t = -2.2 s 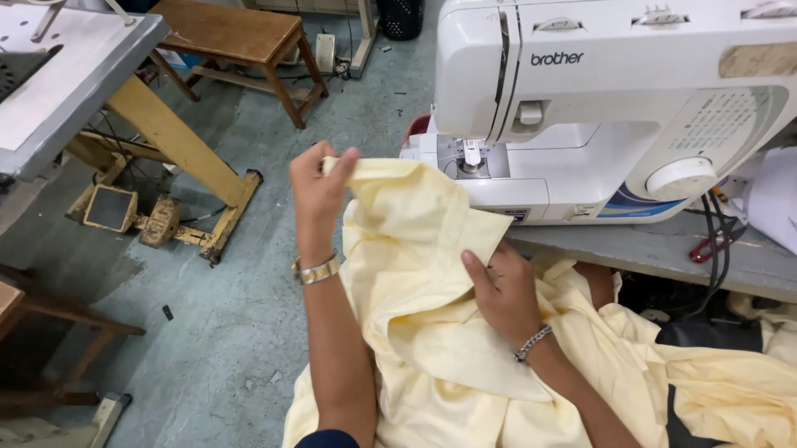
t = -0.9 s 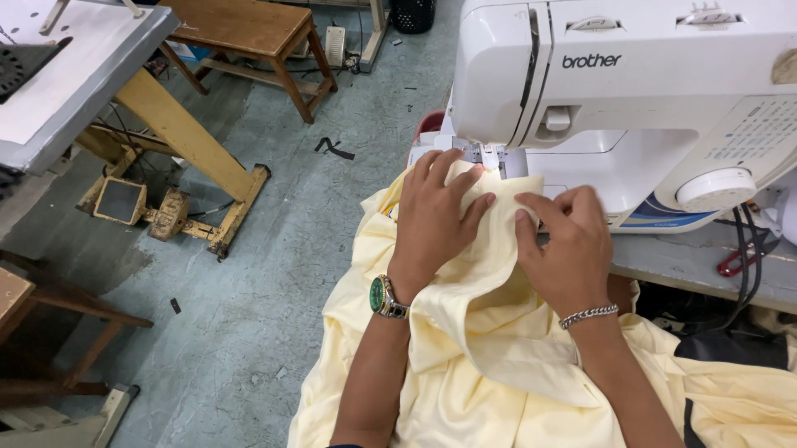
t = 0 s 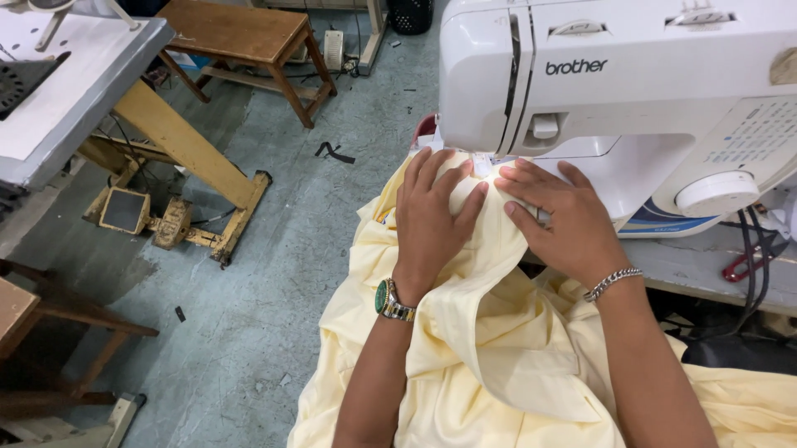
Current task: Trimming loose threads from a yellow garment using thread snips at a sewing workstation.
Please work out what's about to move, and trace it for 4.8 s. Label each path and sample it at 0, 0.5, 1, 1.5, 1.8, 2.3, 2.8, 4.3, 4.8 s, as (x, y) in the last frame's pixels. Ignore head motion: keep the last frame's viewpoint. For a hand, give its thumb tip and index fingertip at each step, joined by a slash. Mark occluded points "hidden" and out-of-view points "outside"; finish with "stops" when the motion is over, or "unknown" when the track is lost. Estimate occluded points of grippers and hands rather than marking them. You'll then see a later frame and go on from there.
left hand: (484, 186)/(469, 165) (483, 186)/(467, 163) (480, 178)/(466, 159) (479, 175)/(466, 155) (482, 175)/(467, 155) (482, 176)/(463, 157) (456, 156)/(445, 136) (454, 138)/(453, 128) (476, 189)/(468, 166)
right hand: (504, 205)/(499, 186) (508, 187)/(524, 152) (507, 186)/(533, 140) (502, 181)/(522, 134) (504, 181)/(524, 133) (507, 180)/(527, 135) (541, 208)/(501, 201) (492, 230)/(483, 219) (492, 232)/(484, 222)

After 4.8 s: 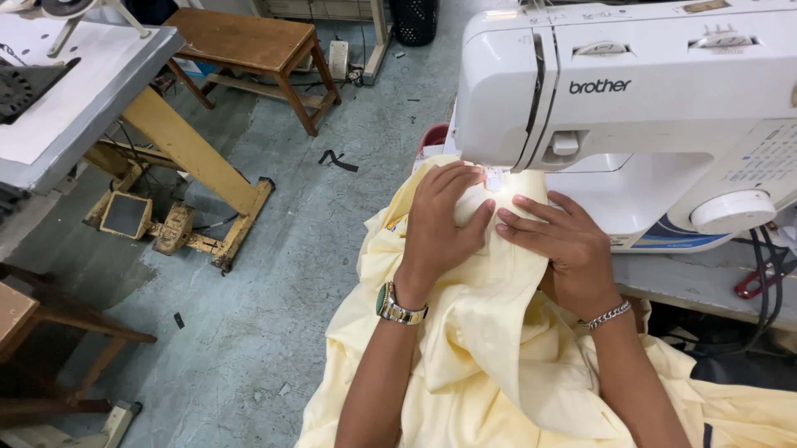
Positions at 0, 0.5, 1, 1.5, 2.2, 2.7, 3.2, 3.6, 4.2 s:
left hand: (491, 200)/(483, 177) (495, 203)/(483, 180) (492, 203)/(479, 183) (493, 207)/(479, 193) (493, 212)/(480, 195) (493, 213)/(481, 199) (489, 203)/(483, 191) (488, 197)/(484, 188) (490, 195)/(484, 182)

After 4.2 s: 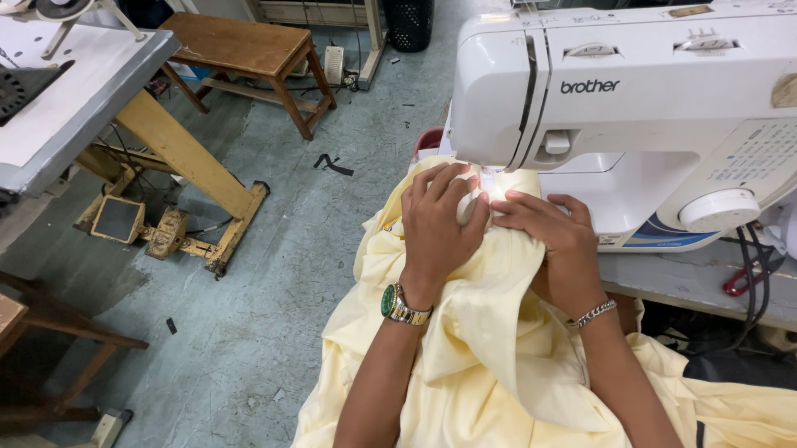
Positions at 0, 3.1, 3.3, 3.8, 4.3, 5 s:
pale yellow shirt: (479, 336) (476, 324) (475, 320) (470, 322) (472, 332) (477, 345)
left hand: (484, 197)/(478, 184) (485, 196)/(478, 185) (486, 199)/(478, 186) (485, 199)/(479, 187) (484, 211)/(470, 169) (463, 222)/(443, 241)

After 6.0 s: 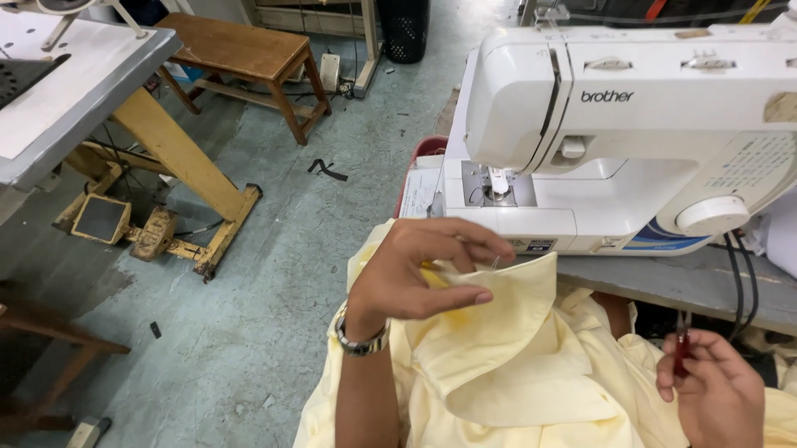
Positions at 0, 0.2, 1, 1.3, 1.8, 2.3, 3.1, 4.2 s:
pale yellow shirt: (479, 355) (484, 356) (475, 356) (479, 356) (475, 356) (476, 357) (480, 354) (532, 398)
red-handled thread snips: (681, 348) (625, 337) (531, 311) (533, 309) (527, 319) (525, 313) (598, 312) (665, 381)
left hand: (494, 295)/(478, 293) (508, 280)/(476, 282) (501, 323)/(491, 319) (506, 316)/(496, 313) (509, 321)/(499, 321) (515, 313)/(501, 319) (501, 316)/(490, 305) (529, 444)/(564, 331)
right hand: (683, 362)/(684, 347) (638, 363)/(622, 329) (553, 320)/(511, 320) (558, 320)/(514, 322) (550, 330)/(519, 351) (548, 321)/(521, 347) (596, 335)/(579, 347) (584, 390)/(622, 384)

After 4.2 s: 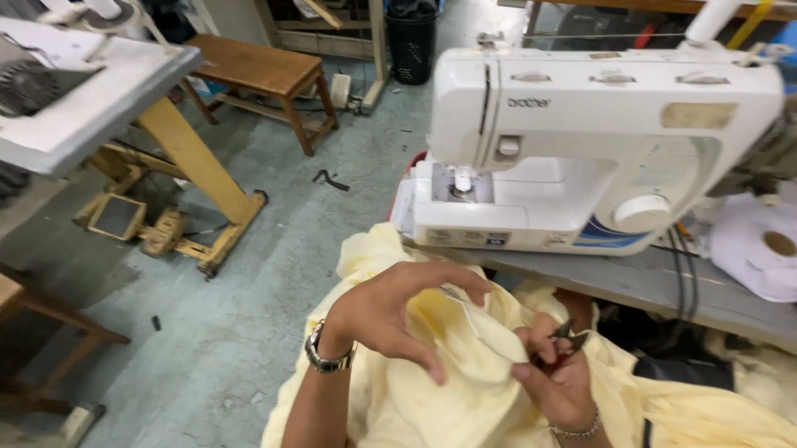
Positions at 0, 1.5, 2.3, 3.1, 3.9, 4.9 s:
pale yellow shirt: (461, 361) (445, 384) (439, 378) (434, 374) (434, 373) (443, 374)
red-handled thread snips: (563, 342) (509, 351) (470, 336) stops
left hand: (438, 382)/(480, 297) (453, 299)/(437, 316) (436, 322)/(450, 321) (436, 318)/(430, 336) (436, 321)/(446, 327) (433, 308)/(430, 339)
right hand: (514, 363)/(550, 361) (496, 361)/(499, 349) (461, 344)/(461, 340) (458, 342)/(458, 337) (459, 339)/(464, 330) (456, 333)/(460, 337)

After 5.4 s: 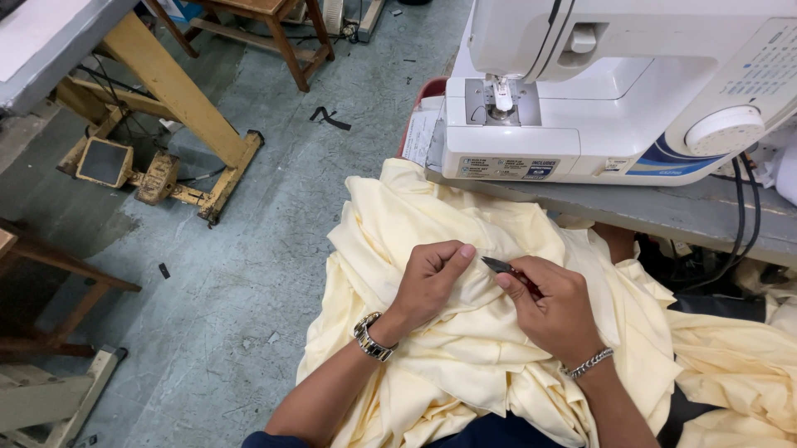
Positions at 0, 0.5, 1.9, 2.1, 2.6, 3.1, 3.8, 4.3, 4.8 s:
red-handled thread snips: (509, 271) (521, 272) (552, 252) (550, 249) (543, 245) (550, 240) (561, 360) (546, 317) (552, 292)
left hand: (468, 245)/(469, 274) (482, 245)/(465, 281) (515, 224)/(489, 260) (511, 221)/(486, 257) (508, 222)/(478, 260) (496, 215)/(484, 249) (464, 251)/(498, 241) (504, 275)/(516, 228) (515, 281)/(527, 233)
right hand: (497, 270)/(501, 277) (509, 275)/(513, 278) (544, 257)/(547, 247) (542, 252)/(540, 247) (535, 253)/(532, 239) (534, 246)/(534, 227) (515, 358)/(540, 360) (545, 334)/(534, 299) (549, 305)/(548, 288)

